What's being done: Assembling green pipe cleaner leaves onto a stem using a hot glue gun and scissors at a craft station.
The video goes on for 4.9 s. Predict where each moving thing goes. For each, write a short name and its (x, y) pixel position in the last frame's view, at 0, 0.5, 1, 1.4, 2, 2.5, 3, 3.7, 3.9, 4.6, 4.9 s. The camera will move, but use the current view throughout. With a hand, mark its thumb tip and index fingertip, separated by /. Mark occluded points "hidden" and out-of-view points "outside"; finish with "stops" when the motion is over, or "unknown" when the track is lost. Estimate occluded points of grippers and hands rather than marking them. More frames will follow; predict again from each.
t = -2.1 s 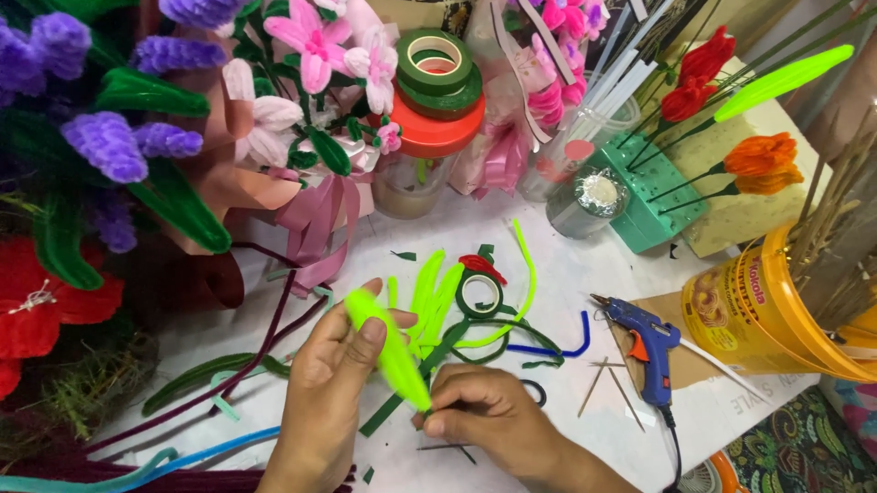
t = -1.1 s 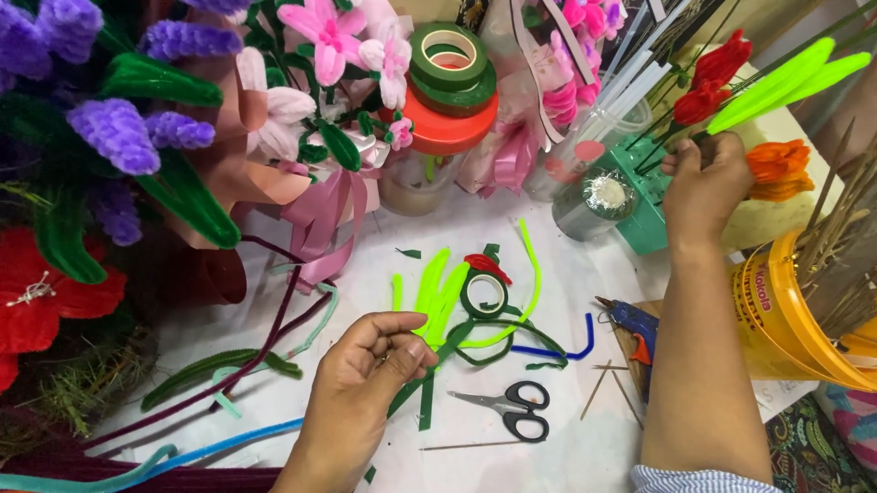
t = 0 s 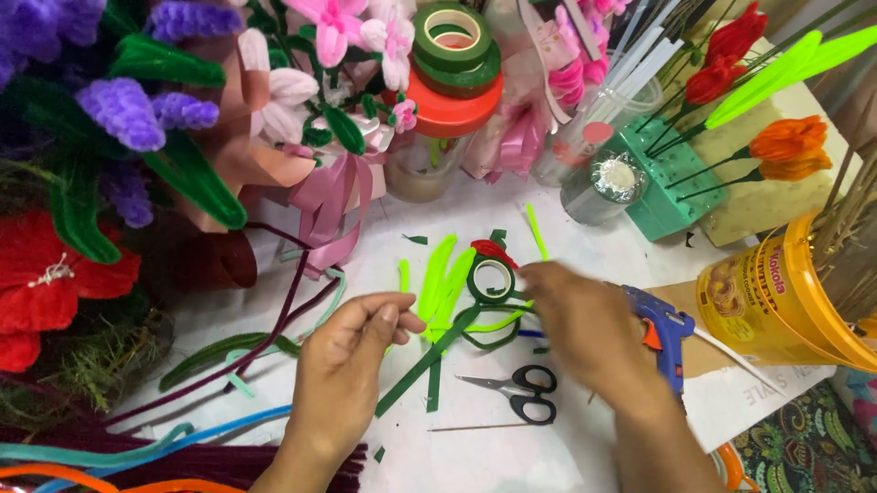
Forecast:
neon green pipe cleaner leaf: (404, 279) (404, 279) (404, 279) (401, 308) (360, 324) (395, 351) (392, 356) (373, 347) (374, 349) (349, 341) (345, 337)
blue hot glue gun: (663, 326) (663, 326) (663, 326) (663, 326) (663, 326) (663, 326) (663, 326) (663, 327) (665, 323) (503, 373) (491, 383)
left hand: (392, 307)/(412, 300) (388, 366)/(398, 375) (386, 368)/(397, 372) (367, 353)/(380, 355) (400, 370)/(390, 347) (418, 400)/(424, 354) (415, 381)/(424, 375) (373, 342)/(392, 347) (379, 345)/(391, 350) (370, 336)/(362, 355) (372, 335)/(369, 344)
right hand: (541, 291)/(522, 274) (504, 283)/(497, 280) (571, 289)/(564, 302) (543, 337)/(546, 355) (427, 421)/(437, 373) (419, 412)/(417, 406) (422, 416)/(426, 405) (647, 353)/(681, 354) (666, 358)/(682, 351) (530, 412)/(505, 386) (505, 406)/(499, 360)

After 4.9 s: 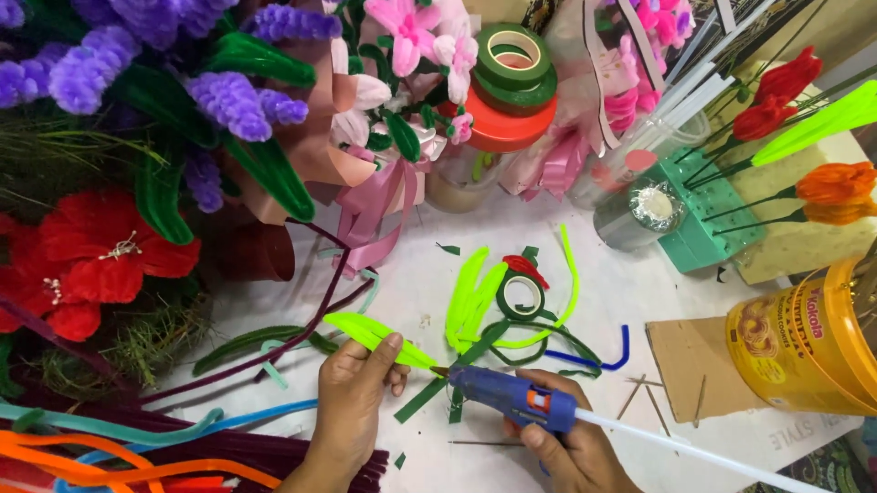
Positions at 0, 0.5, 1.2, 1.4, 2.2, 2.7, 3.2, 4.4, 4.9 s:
blue hot glue gun: (521, 398) (518, 398) (519, 401) (511, 399) (618, 364) (694, 319) (682, 326) stops
left hand: (399, 338)/(396, 348) (398, 339)/(397, 351) (398, 338)/(394, 349) (401, 340)/(399, 352) (387, 337)/(379, 350) stops
right hand: (528, 424)/(523, 377) (518, 423)/(522, 380) (524, 429)/(526, 383) (515, 430)/(517, 381) (619, 386)/(625, 358) (697, 335)/(694, 328) (641, 377)/(653, 361) (834, 381)/(809, 380) (820, 390)/(798, 388)

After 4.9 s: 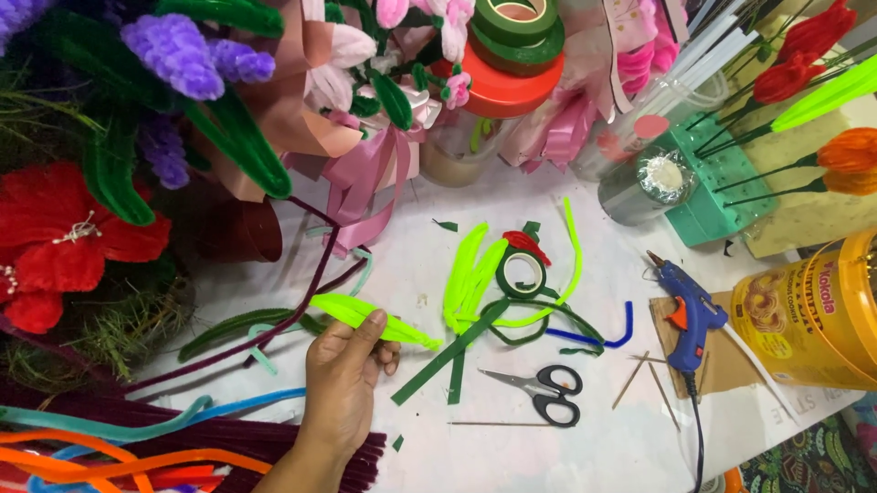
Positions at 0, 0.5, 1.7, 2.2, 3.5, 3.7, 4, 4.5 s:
short thin wooden stick: (502, 423) (502, 423) (511, 435) (643, 335) (649, 343) stops
thin wooden skewer: hidden hidden (454, 410) (454, 410) (468, 364) stops
left hand: (384, 315)/(372, 331) (382, 312)/(371, 328) (380, 311)/(372, 325) (384, 314)/(383, 326) (381, 315)/(389, 318) (383, 316)/(390, 324) (385, 317)/(383, 341) (387, 318)/(396, 324)

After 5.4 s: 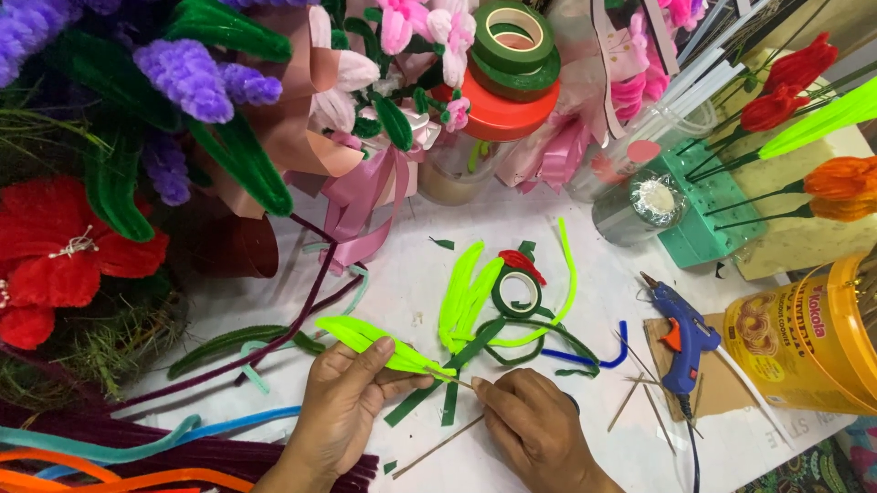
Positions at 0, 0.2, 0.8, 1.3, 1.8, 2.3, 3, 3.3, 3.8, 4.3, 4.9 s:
neon green pipe cleaner leaf: (382, 346) (380, 345) (375, 342) (374, 340) (371, 343) (378, 342) (387, 345) (387, 347) (385, 345) (387, 346) (406, 391)
blue hot glue gun: (687, 329) (687, 329) (687, 326) (719, 331) (669, 346) (553, 392) (541, 393) (542, 393) (547, 399) (547, 412) (583, 398)
thin wooden skewer: (467, 385) (466, 384) (496, 387) (495, 387) (492, 387) (457, 375) (452, 378) (452, 378) (452, 380) (453, 384) (475, 388)
left hand: (390, 342)/(404, 344) (384, 338)/(396, 348) (374, 335)/(382, 328) (373, 335)/(382, 324) (371, 333)/(379, 325) (380, 336)/(384, 327) (396, 344)/(402, 326) (398, 346)/(404, 327) (394, 344)/(399, 332) (392, 345)/(399, 337) (436, 412)/(447, 394)
right hand: (486, 400)/(482, 383) (490, 406)/(480, 379) (684, 348)/(705, 366) (713, 362)/(719, 359) (665, 401)/(632, 357) (559, 424)/(538, 406) (541, 421)/(531, 412) (542, 421)/(533, 415) (548, 428)/(540, 412) (549, 442)/(539, 410) (603, 424)/(573, 431)

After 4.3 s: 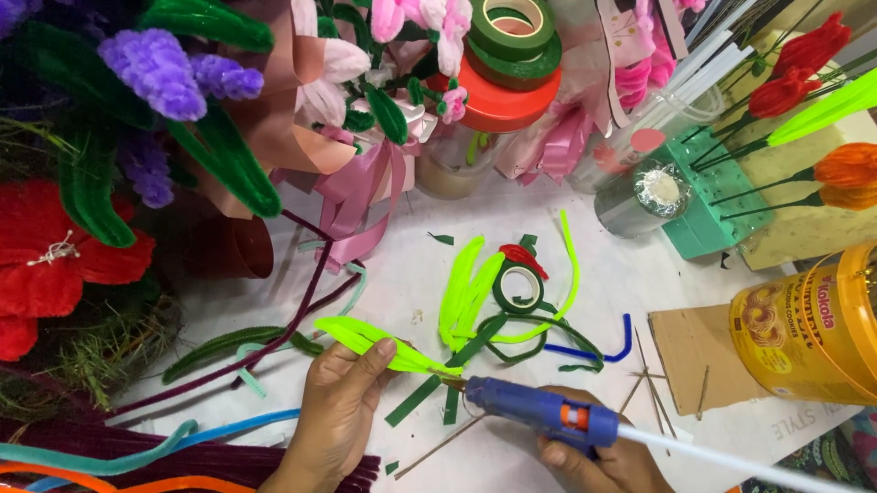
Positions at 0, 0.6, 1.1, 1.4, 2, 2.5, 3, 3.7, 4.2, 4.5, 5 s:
neon green pipe cleaner leaf: (384, 345) (403, 393) (419, 418) (402, 379) (372, 349) (389, 363) (393, 366) (394, 353) (390, 348) stops
blue hot glue gun: (547, 411) (582, 397) (577, 399) (610, 386) (697, 313) (681, 322) stops
thin wooden skewer: (452, 382) (474, 386) (495, 391) (509, 393) (491, 395) (493, 454) (488, 462) (490, 418) (501, 424) (492, 418) (488, 418)
left hand: (389, 345)/(395, 336) (434, 414)/(445, 394) (442, 441)/(447, 433) (421, 394)/(434, 386) (367, 346)/(375, 331) (388, 356)/(397, 339) (391, 358)/(399, 344) (398, 353)/(410, 340) (423, 371)/(411, 334) (435, 387)/(419, 338) (440, 395)/(422, 346)
right hand: (549, 440)/(539, 407) (604, 421)/(574, 428) (596, 425)/(572, 432) (636, 407)/(602, 409) (690, 322)/(691, 354) (507, 375)/(497, 346) (439, 369)/(438, 371) (488, 372)/(487, 369) (445, 387)/(454, 383) (444, 383)/(455, 376) (444, 373)/(455, 369)

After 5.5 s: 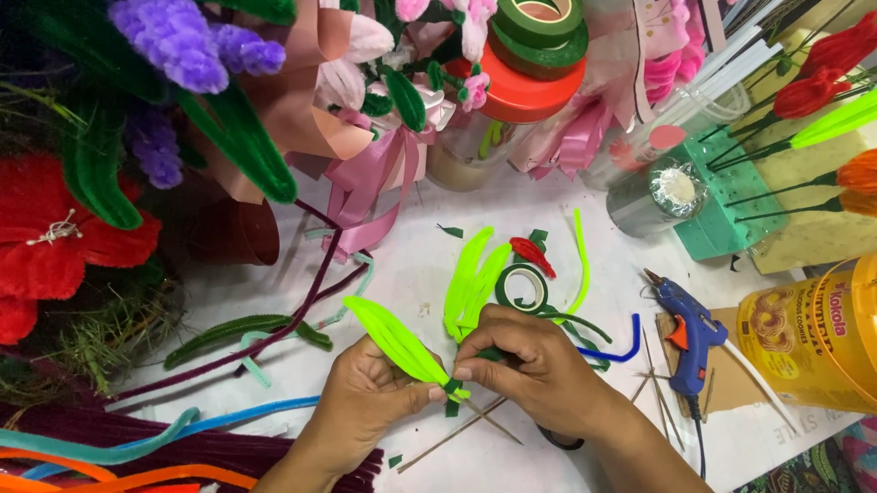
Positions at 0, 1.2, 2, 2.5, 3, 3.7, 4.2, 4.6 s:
neon green pipe cleaner leaf: (399, 342) (359, 368) (368, 332) (357, 346) (353, 351) (408, 300) (422, 263) (422, 262)
green floral tape roll with loose strip: (521, 289) (520, 290) (514, 291) (509, 293) (503, 298) (510, 370) (502, 369) (500, 370)
left hand: (444, 396)/(436, 348) (430, 390)/(409, 376) (431, 369)/(435, 340) (429, 374)/(418, 357) (428, 370)/(419, 367) (470, 340)/(466, 338) (463, 325)/(459, 320) (459, 319)/(454, 323)
right hand: (457, 370)/(459, 366) (453, 373)/(457, 362) (452, 377)/(461, 379) (444, 375)/(454, 379) (454, 378)/(456, 338) (472, 338)/(479, 340) (474, 317)/(478, 321) (477, 318)/(480, 317)

